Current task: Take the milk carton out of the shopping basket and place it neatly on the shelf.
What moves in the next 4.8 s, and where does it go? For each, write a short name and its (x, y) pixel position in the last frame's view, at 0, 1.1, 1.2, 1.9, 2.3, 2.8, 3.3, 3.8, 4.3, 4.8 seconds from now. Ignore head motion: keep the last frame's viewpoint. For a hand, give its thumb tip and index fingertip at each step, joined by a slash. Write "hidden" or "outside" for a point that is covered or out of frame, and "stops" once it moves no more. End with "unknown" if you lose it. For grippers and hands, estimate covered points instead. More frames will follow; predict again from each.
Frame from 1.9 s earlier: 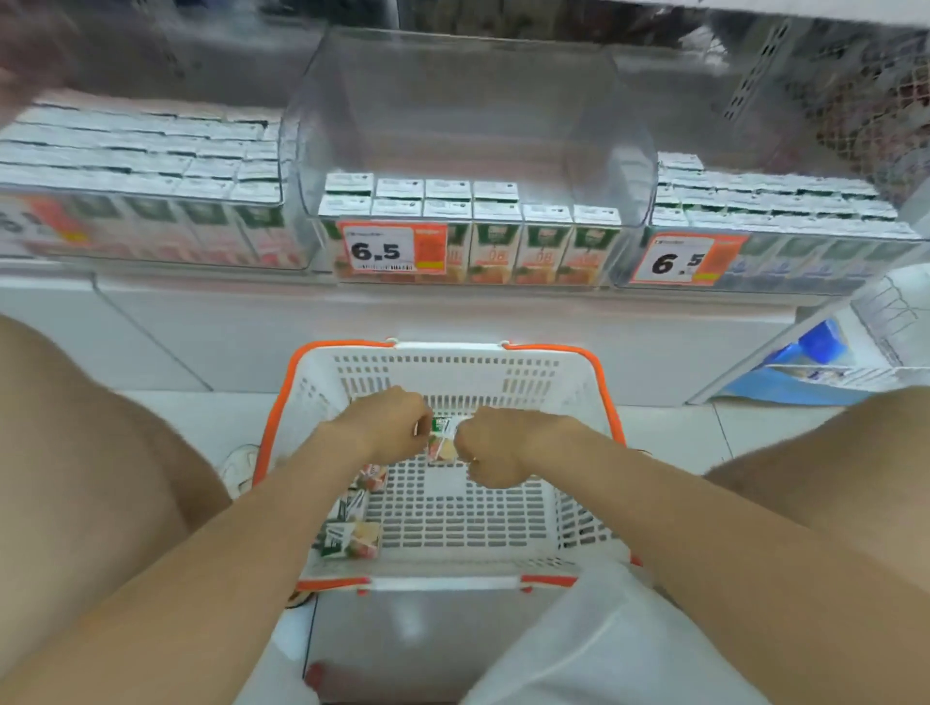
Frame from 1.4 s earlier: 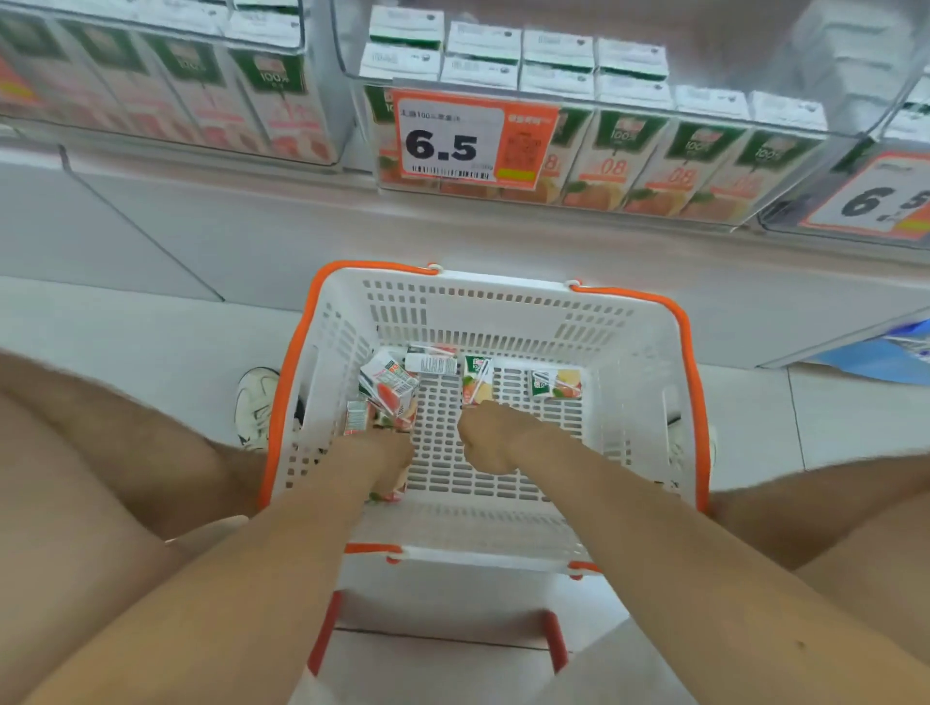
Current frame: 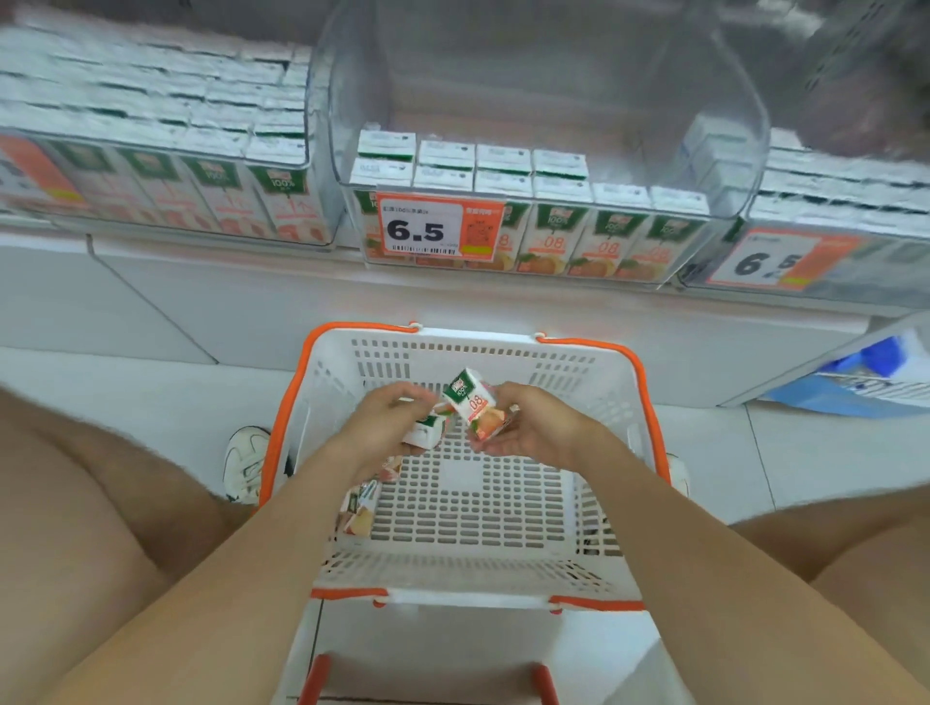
green and white carton with orange fruit picture: (475, 404) (586, 228) (607, 184) (611, 164) (616, 171) stops
green and white carton with orange fruit picture: (426, 429) (497, 204) (513, 168) (523, 139) (564, 132) (680, 135) (656, 180) (672, 177) stops
left hand: (435, 399)/(440, 401) (541, 144)/(481, 197) (552, 95)/(518, 132) (542, 139)/(532, 93) (560, 142)/(566, 73) (581, 192)/(585, 179) (561, 210)/(576, 183) (470, 395)/(472, 382) (394, 418)/(416, 407) (400, 434)/(418, 395)
right hand: (493, 411)/(471, 413) (570, 182)/(553, 162) (596, 126)/(588, 109) (626, 165)/(623, 147) (633, 85)/(591, 29) (705, 141)/(705, 101) (717, 177)/(701, 175) (560, 399)/(561, 409) (550, 429)/(547, 431) (541, 448)/(528, 408)

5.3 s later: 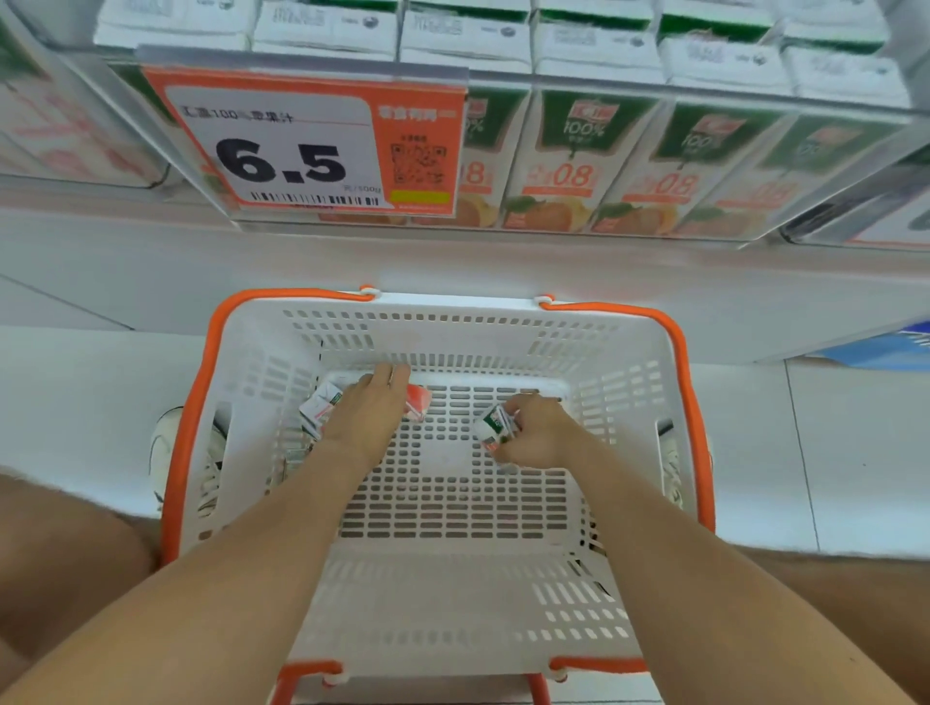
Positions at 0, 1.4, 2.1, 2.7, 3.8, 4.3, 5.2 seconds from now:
green and white carton with orange fruit picture: (497, 424) (509, 396) (469, 341) hidden hidden outside outside
green and white carton with pink peach picture: (410, 398) (380, 464) (222, 424) hidden hidden hidden outside
left hand: (362, 422)/(399, 373) (384, 464)/(415, 355) (360, 273)/(264, 229) unknown
right hand: (494, 455)/(499, 423) (464, 379)/(459, 390) (389, 245)/(374, 260) unknown

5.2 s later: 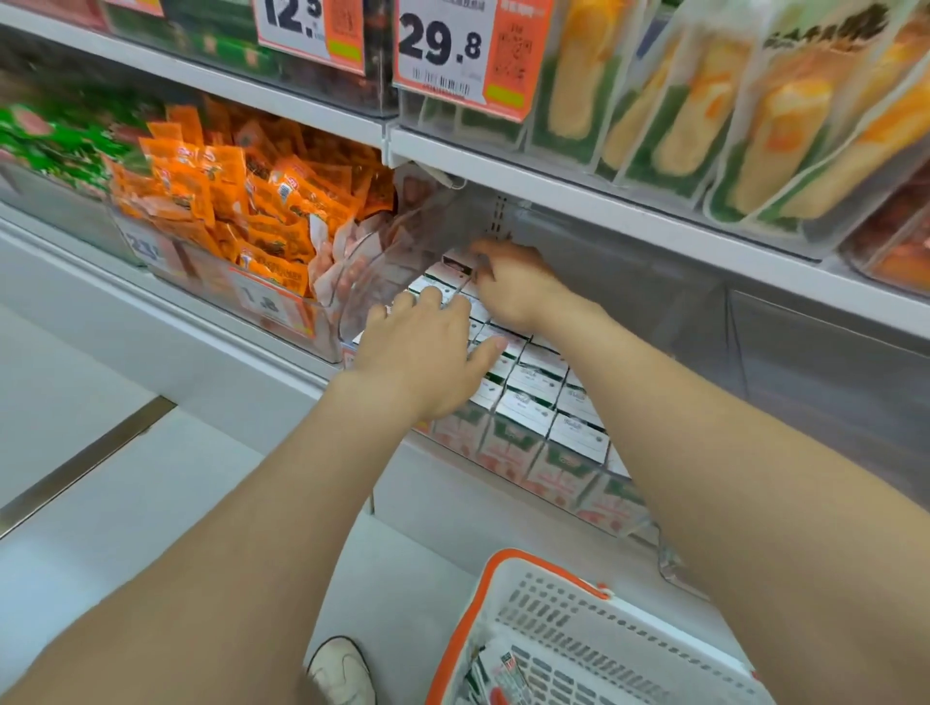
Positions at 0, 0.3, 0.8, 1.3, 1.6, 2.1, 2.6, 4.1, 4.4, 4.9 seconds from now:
green and white carton with pink peach picture: (501, 680) (501, 680) (501, 680) (501, 680) (492, 675) (562, 690) (663, 682) (544, 277) (508, 258) (503, 271)
green and white carton with orange fruit picture: outside outside outside (474, 700) (486, 686) (506, 661) (580, 672) (464, 295) (462, 293) (472, 295)
left hand: (494, 339)/(454, 320) (514, 419)/(508, 410) outside/(523, 692) outside outside outside/(515, 695) outside (465, 296)/(441, 276) (470, 286)/(446, 269) (479, 274)/(460, 273)
right hand: (489, 272)/(475, 256) (555, 365)/(521, 353) outside outside/(533, 701) outside/(516, 696) outside outside (569, 300)/(567, 258) (513, 268)/(518, 230) (519, 280)/(498, 274)

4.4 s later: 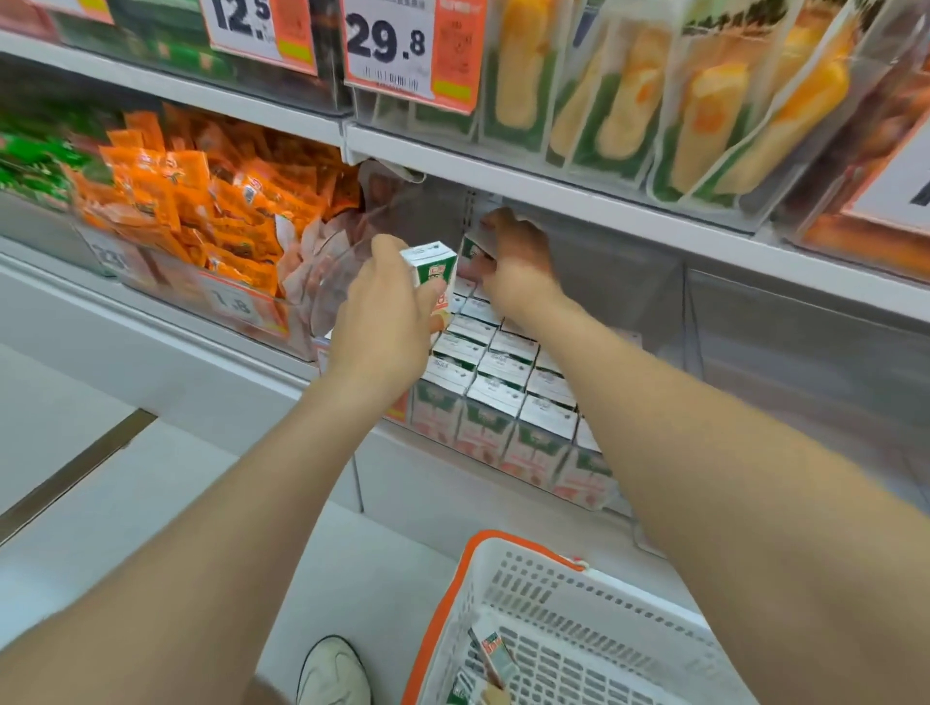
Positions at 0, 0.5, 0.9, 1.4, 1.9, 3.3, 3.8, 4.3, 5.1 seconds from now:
green and white carton with pink peach picture: (477, 250) (471, 262) (467, 272) stops
green and white carton with orange fruit picture: (430, 285) (441, 285) (601, 364) (825, 443) (803, 438) (764, 453) stops
green and white carton with orange fruit picture: (494, 653) (494, 653) (494, 653) (494, 653) (494, 653) (494, 653) (494, 653) (515, 651) outside
green and white carton with orange fruit picture: (480, 693) (480, 693) (480, 693) (480, 693) (480, 693) (480, 693) (480, 693) outside (557, 682)
left hand: (436, 277)/(412, 261) (444, 264)/(426, 265) (609, 316)/(604, 327) (785, 407)/(804, 387) (810, 541)/(730, 464) outside outside/(471, 672) (459, 703)/(473, 666) (581, 695)/(557, 640)
right hand: (481, 259)/(484, 222) (487, 270)/(467, 265) (621, 353)/(632, 308) (808, 412)/(815, 364) (796, 446)/(781, 397) outside outside/(508, 664) (526, 678)/(527, 680) outside/(617, 691)

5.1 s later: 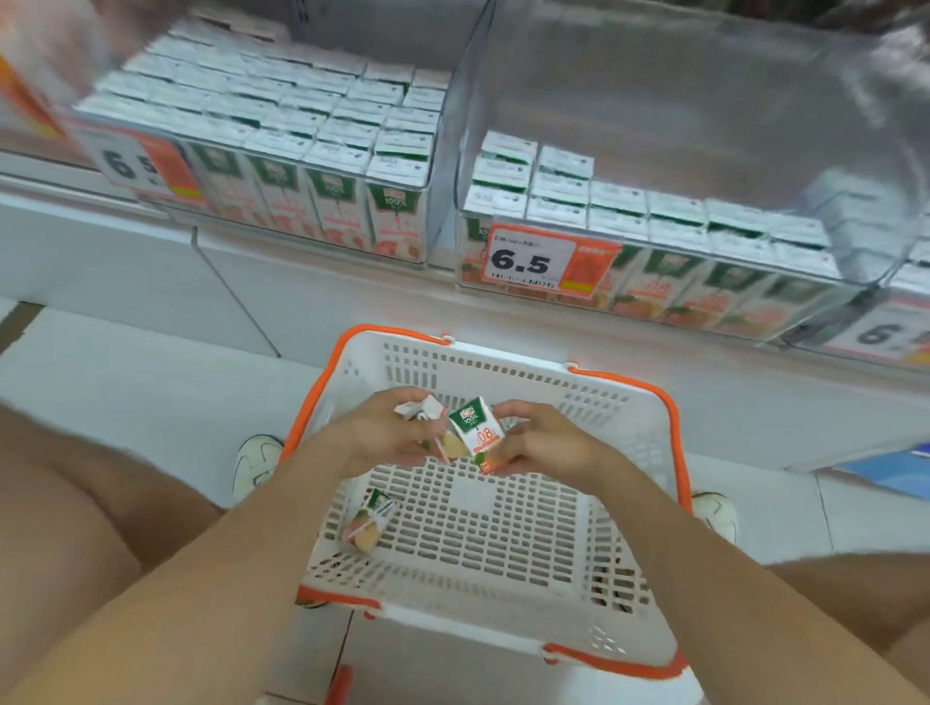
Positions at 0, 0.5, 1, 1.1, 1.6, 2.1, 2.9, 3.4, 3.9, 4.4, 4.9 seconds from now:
green and white carton with orange fruit picture: (478, 432) (527, 376) (608, 277) (627, 253) (684, 96) (620, 169) stops
green and white carton with orange fruit picture: (433, 427) (474, 379) (491, 274) (496, 236) (575, 126) (572, 142) (689, 162) (668, 184) stops
green and white carton with orange fruit picture: (369, 522) (369, 522) (369, 522) (369, 522) (369, 522) (369, 522) (369, 522) (369, 522) (369, 522) (398, 510) (431, 496)
left hand: (448, 428)/(437, 402) (483, 369)/(489, 341) (496, 256)/(502, 207) (505, 214)/(508, 166) (575, 98)/(586, 43) (573, 111)/(584, 51) (652, 224)/(597, 174) (631, 249)/(579, 178) (449, 453)/(449, 434) (395, 502)/(415, 482) (445, 510)/(435, 474)
right hand: (489, 464)/(484, 424) (516, 385)/(520, 363) (596, 274)/(614, 247) (610, 243)/(631, 182) (673, 126)/(677, 62) (654, 157)/(626, 175) (703, 171)/(683, 147) (681, 163)/(664, 129) (525, 456)/(521, 456) (507, 490)/(508, 502) (513, 465)/(517, 475)

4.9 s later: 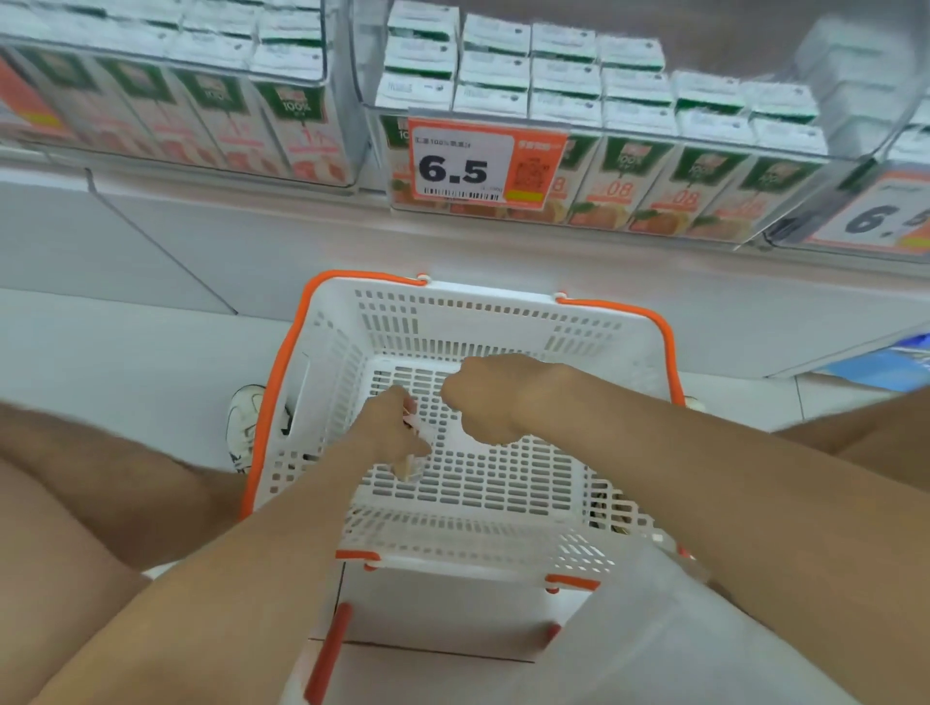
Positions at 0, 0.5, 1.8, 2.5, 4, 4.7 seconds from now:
green and white carton with orange fruit picture: (411, 439) (520, 295) (714, 50) stops
left hand: (423, 452)/(410, 418) (528, 262)/(548, 265) (652, 143)/(594, 38) (646, 172)/(623, 57) (586, 183)/(557, 35) (513, 202)/(460, 58)
right hand: (480, 403)/(483, 412) (576, 259)/(561, 219) (732, 50)/(736, 29) (726, 82)/outside (621, 54)/(592, 35) (509, 7)/(536, 62)

